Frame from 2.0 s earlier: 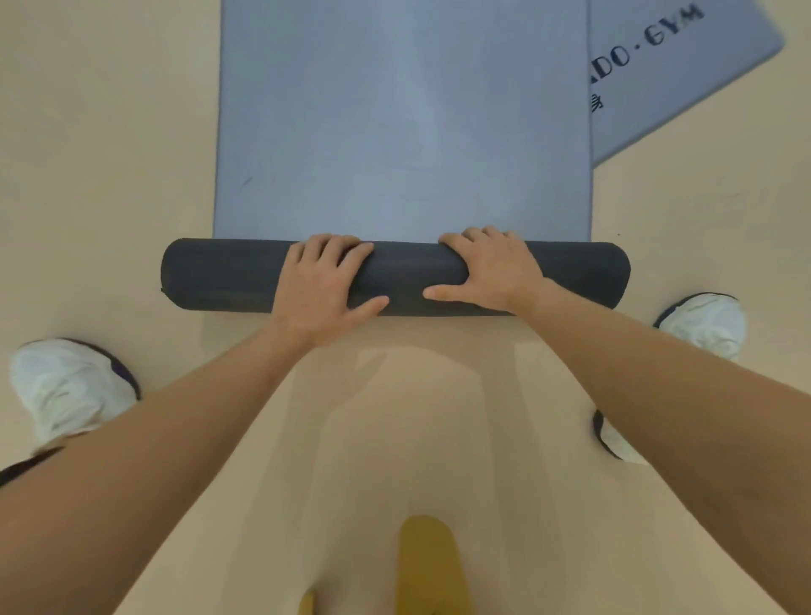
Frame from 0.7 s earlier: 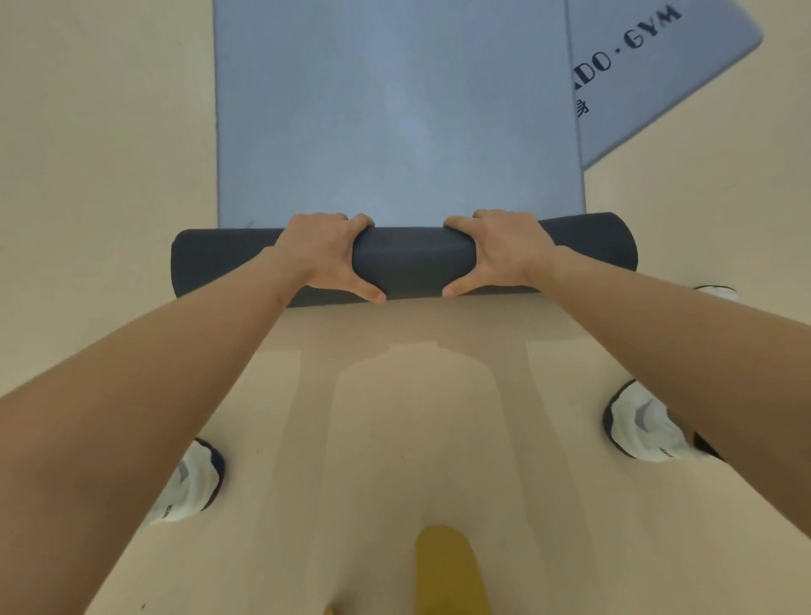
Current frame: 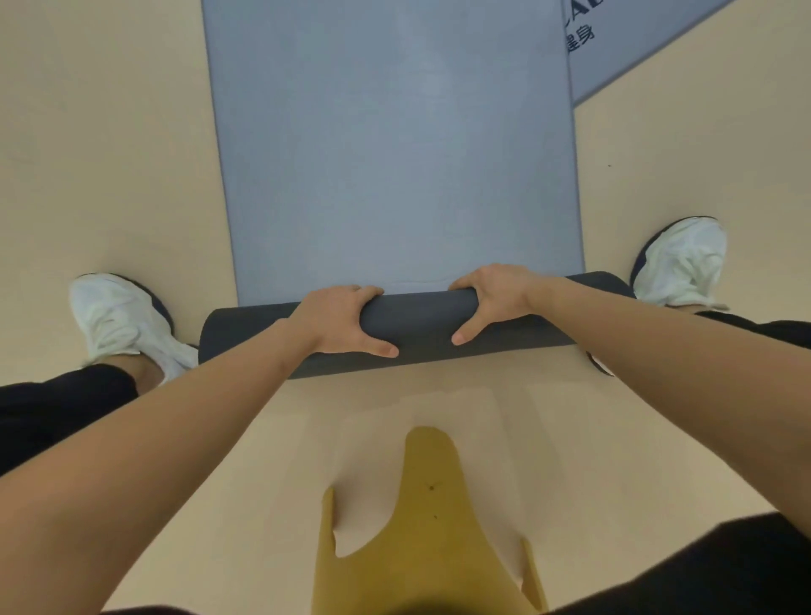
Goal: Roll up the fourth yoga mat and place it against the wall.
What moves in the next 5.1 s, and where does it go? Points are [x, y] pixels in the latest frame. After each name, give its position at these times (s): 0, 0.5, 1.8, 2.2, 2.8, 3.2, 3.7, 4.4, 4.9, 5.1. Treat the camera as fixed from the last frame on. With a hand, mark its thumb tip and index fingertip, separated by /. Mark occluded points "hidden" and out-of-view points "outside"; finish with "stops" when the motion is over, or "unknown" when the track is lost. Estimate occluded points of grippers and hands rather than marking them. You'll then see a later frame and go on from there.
blue-grey yoga mat with black underside: [412, 285] [408, 269] [404, 167] [406, 146] [402, 179] [401, 292] [401, 290] [398, 248] [401, 201] [401, 189]
left hand: [395, 350]/[380, 296] [401, 339]/[380, 279] [390, 257]/[362, 180] [394, 199]/[367, 140] [392, 237]/[377, 195] [396, 371]/[379, 332] [408, 376]/[384, 306] [400, 267]/[381, 237] [382, 293]/[363, 226] [384, 270]/[360, 192]
right hand: [452, 341]/[449, 302] [445, 292]/[455, 250] [432, 198]/[436, 153] [437, 208]/[454, 140] [435, 235]/[448, 186] [440, 365]/[446, 322] [438, 324]/[449, 291] [431, 327]/[442, 259] [423, 219]/[436, 186] [426, 180]/[457, 152]

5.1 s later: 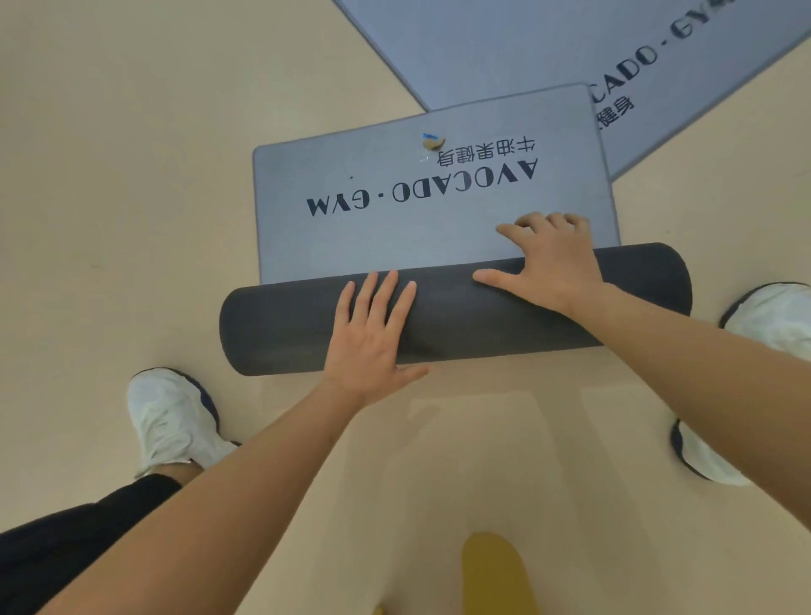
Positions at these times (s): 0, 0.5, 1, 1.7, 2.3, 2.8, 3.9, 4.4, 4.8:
blue-grey yoga mat with black underside: [446, 279] [443, 247] [454, 303] [456, 391] [434, 343] [418, 299] [358, 253] [312, 264] hidden
left hand: [432, 363]/[404, 284] [427, 304]/[407, 225] [443, 362]/[420, 288] [448, 455]/[431, 383] [419, 302]/[405, 276] [328, 341]/[303, 300] [249, 280]/[232, 278] [148, 220]/[53, 162] unknown
right hand: [473, 271]/[501, 235] [489, 299]/[503, 213] [520, 366]/[510, 280] [525, 404]/[508, 327] [446, 386]/[454, 311] [428, 291]/[436, 234] [359, 283]/[350, 207] [346, 278]/[377, 119] unknown

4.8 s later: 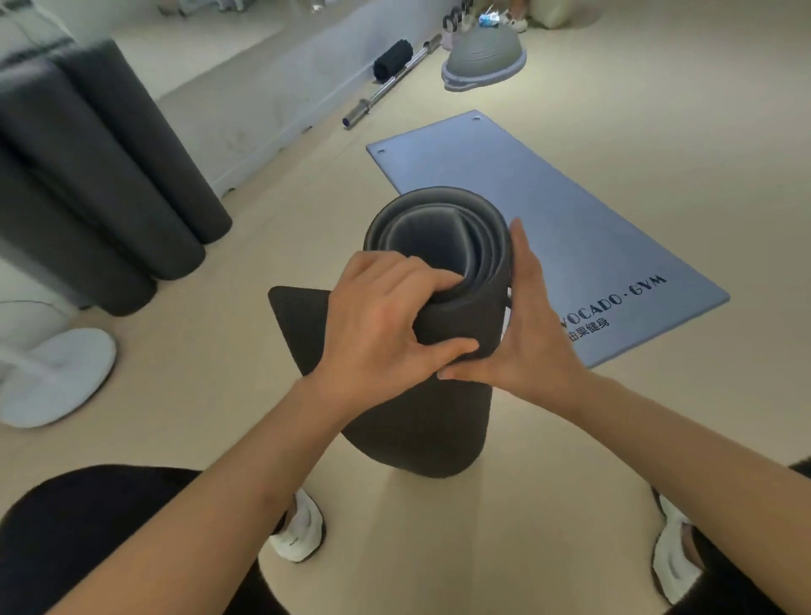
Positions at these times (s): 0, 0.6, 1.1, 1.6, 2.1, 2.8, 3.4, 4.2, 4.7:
blue-grey yoga mat with black underside: [437, 336] [436, 340] [421, 341] [431, 339] [457, 358] [472, 318] [319, 181] [193, 31] [205, 3]
left hand: [475, 331]/[444, 282] [413, 380]/[368, 351] [387, 308]/[364, 307] [423, 270]/[403, 278] [457, 317]/[450, 308] [446, 209]/[425, 166] outside outside outside
right hand: [434, 365]/[509, 220] [462, 346]/[485, 275] [439, 354]/[467, 281] [476, 284]/[500, 232] [505, 301]/[498, 263] [514, 217]/[480, 156] outside outside outside

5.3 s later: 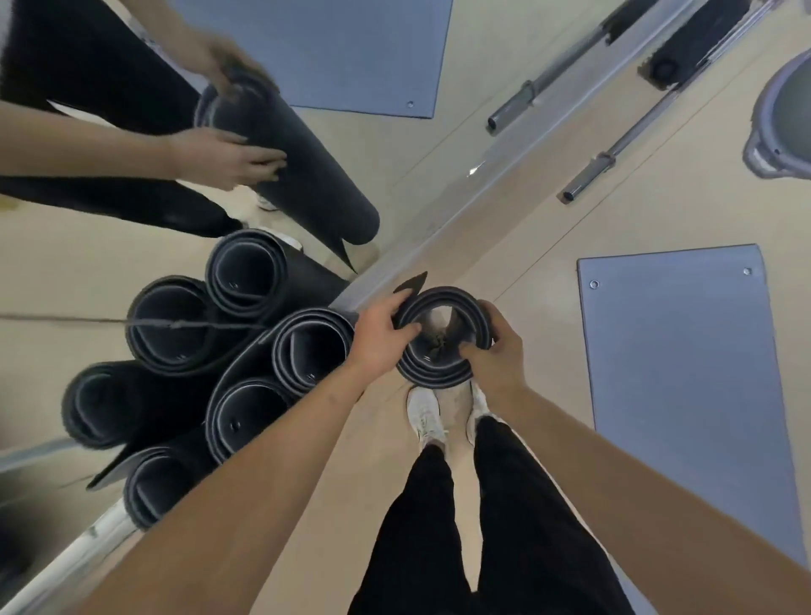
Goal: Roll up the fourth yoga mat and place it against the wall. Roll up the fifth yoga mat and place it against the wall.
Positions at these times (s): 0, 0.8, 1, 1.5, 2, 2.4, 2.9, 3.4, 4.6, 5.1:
blue-grey yoga mat with black underside: [441, 336] [400, 286] [399, 277] [406, 270] stops
blue-grey yoga mat with black underside: [691, 399] [691, 399] [691, 399] [691, 399] [691, 399] [691, 399] [691, 399] [691, 399] [691, 399] outside
left hand: [419, 327]/[409, 292] [389, 313]/[388, 277] [387, 311]/[382, 272] [380, 337]/[371, 309] [461, 424]/[468, 408] [564, 603]/[576, 592] outside outside outside outside
right hand: [467, 359]/[465, 311] [419, 277]/[438, 256] [426, 279]/[443, 262] [440, 309]/[452, 297] [519, 433]/[518, 418] outside outside outside outside outside

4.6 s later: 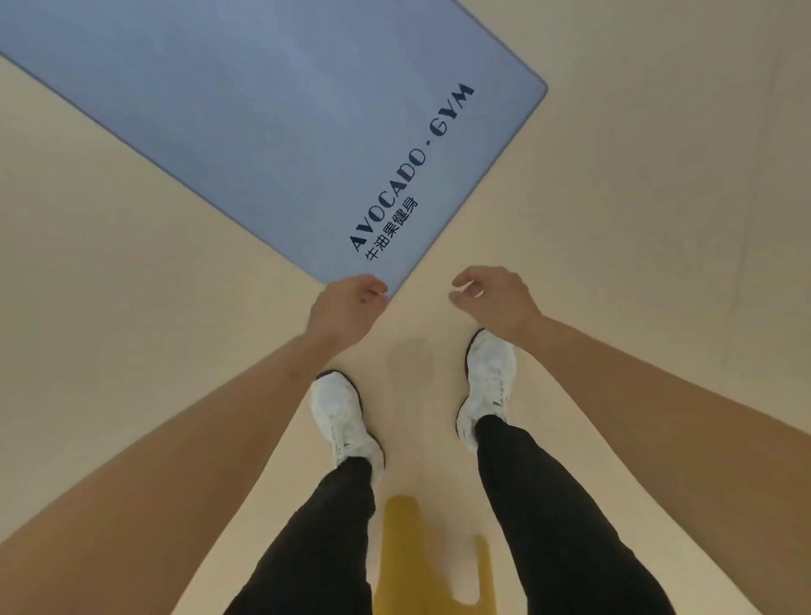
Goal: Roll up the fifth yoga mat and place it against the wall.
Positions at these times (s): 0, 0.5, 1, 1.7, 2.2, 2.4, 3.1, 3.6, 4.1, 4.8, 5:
blue-grey yoga mat with black underside: [279, 108] [362, 201] [322, 175] [291, 222] [184, 235] [162, 280] [291, 439] [300, 407] [314, 397] [333, 427] [338, 433]
left hand: [384, 298]/[388, 292] [415, 272]/[395, 252] [372, 271]/[371, 271] [325, 317]/[323, 312] [221, 380]/[216, 393] [155, 472]/[156, 466] [286, 559]/[272, 581] [302, 490]/[297, 503] [350, 507]/[322, 452] [360, 507]/[347, 480] [364, 504]/[345, 485]
right hand: [452, 294]/[452, 288] [435, 262]/[439, 234] [412, 225]/[416, 205] [388, 288]/[396, 269] [310, 337]/[353, 341] [268, 429]/[326, 436] [345, 539]/[371, 527] [374, 528]/[344, 475] [375, 481]/[359, 427] [371, 500]/[381, 458] [372, 492]/[392, 468]

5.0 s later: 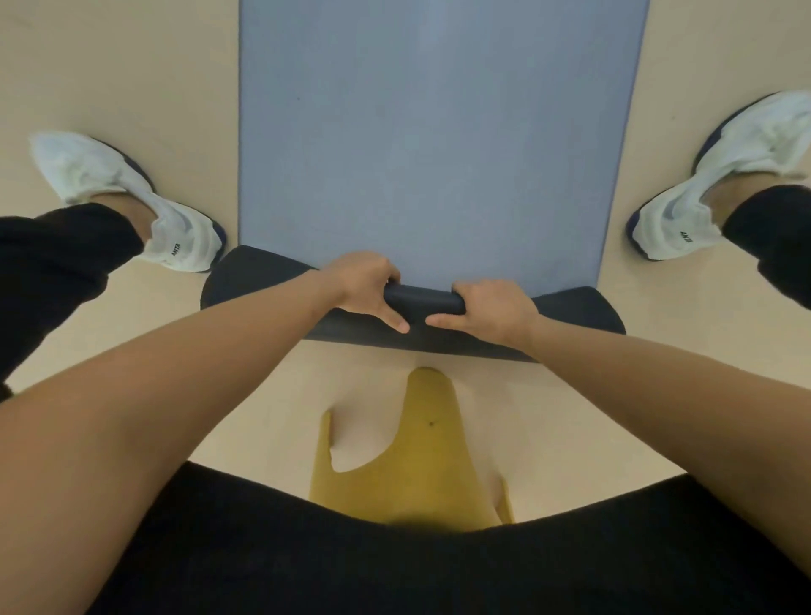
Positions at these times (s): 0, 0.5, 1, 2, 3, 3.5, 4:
blue-grey yoga mat with black underside: [428, 203] [433, 200] [433, 193] [438, 120] [440, 63] [434, 102] [430, 167]
left hand: [409, 328]/[385, 299] [411, 324]/[403, 243] [417, 276]/[410, 215] [428, 241]/[412, 168] [439, 174]/[419, 75] [429, 224]/[390, 170] [426, 296]/[415, 229]
right hand: [429, 318]/[465, 308] [431, 255]/[472, 251] [453, 311]/[480, 237] [461, 196]/[482, 162] [474, 178]/[501, 93] [468, 224]/[497, 171] [464, 297]/[474, 256]

